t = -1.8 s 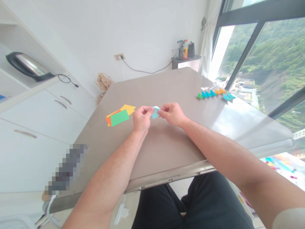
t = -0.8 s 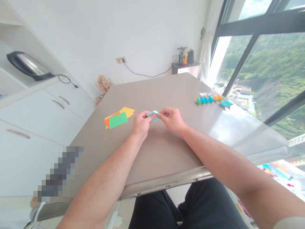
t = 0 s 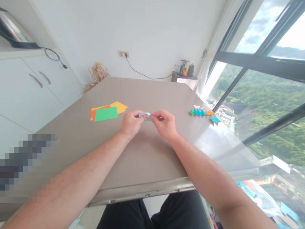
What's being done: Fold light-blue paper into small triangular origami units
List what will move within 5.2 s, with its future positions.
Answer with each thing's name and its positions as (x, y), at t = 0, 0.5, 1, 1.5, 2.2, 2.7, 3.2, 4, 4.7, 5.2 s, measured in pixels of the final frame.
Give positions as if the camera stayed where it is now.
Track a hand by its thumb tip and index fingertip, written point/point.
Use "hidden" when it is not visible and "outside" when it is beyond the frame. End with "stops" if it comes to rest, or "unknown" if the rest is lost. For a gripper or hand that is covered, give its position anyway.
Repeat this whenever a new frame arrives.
left hand: (150, 115)/(148, 114) (151, 117)/(149, 116) (153, 117)/(150, 117) (150, 115)/(149, 114) (152, 115)/(149, 115) (151, 114)/(149, 115) (154, 116)/(149, 118) (156, 119)/(149, 122) (152, 118)/(147, 121) (151, 116)/(149, 118)

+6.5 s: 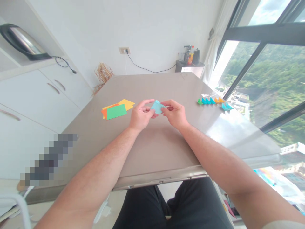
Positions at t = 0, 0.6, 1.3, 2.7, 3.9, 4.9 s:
left hand: (157, 110)/(155, 101) (156, 110)/(155, 104) (154, 110)/(155, 104) (152, 109)/(152, 107) (158, 110)/(151, 102) (158, 109)/(151, 102)
right hand: (162, 109)/(161, 106) (162, 111)/(160, 109) (164, 112)/(160, 109) (164, 110)/(160, 109) (157, 110)/(160, 113) (157, 111)/(161, 111)

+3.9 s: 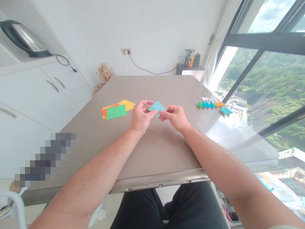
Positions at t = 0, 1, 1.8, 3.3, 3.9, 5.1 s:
left hand: (159, 111)/(153, 104) (159, 111)/(152, 104) (160, 111)/(152, 102) (160, 109)/(156, 111) (160, 110)/(156, 113) (158, 111)/(157, 109)

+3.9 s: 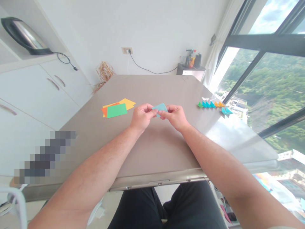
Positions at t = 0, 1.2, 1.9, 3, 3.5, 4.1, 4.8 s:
left hand: (160, 109)/(156, 113) (158, 110)/(157, 108) (158, 110)/(158, 107) (161, 111)/(159, 111) (163, 113)/(159, 112) (165, 113)/(160, 113) (162, 111)/(159, 111)
right hand: (158, 112)/(163, 116) (160, 110)/(162, 112) (163, 111)/(161, 108) (160, 111)/(162, 111) stops

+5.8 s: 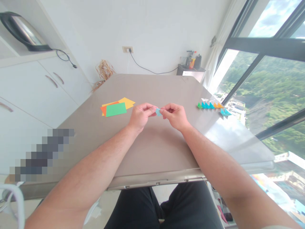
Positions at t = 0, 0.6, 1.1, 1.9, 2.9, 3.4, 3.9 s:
left hand: (157, 107)/(156, 110) (157, 109)/(155, 110) (158, 109)/(156, 110) (157, 110)/(153, 110) (164, 117)/(161, 109) (161, 117)/(162, 109) (162, 114)/(159, 107)

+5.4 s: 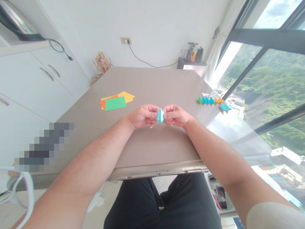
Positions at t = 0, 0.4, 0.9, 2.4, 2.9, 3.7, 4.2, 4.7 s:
light-blue folded origami paper: (160, 115) (159, 112) (158, 107) (157, 107) (157, 106) (156, 105) stops
left hand: (161, 115)/(158, 117) (161, 112)/(157, 114) (161, 107)/(156, 108) (158, 103)/(155, 103) (157, 102)/(156, 101) (156, 100)/(155, 104) stops
right hand: (162, 116)/(166, 118) (160, 113)/(164, 114) (157, 106)/(162, 108) (154, 108)/(160, 110) (154, 108)/(159, 112) (154, 108)/(159, 112) (156, 106)/(159, 108) (156, 106)/(160, 110)

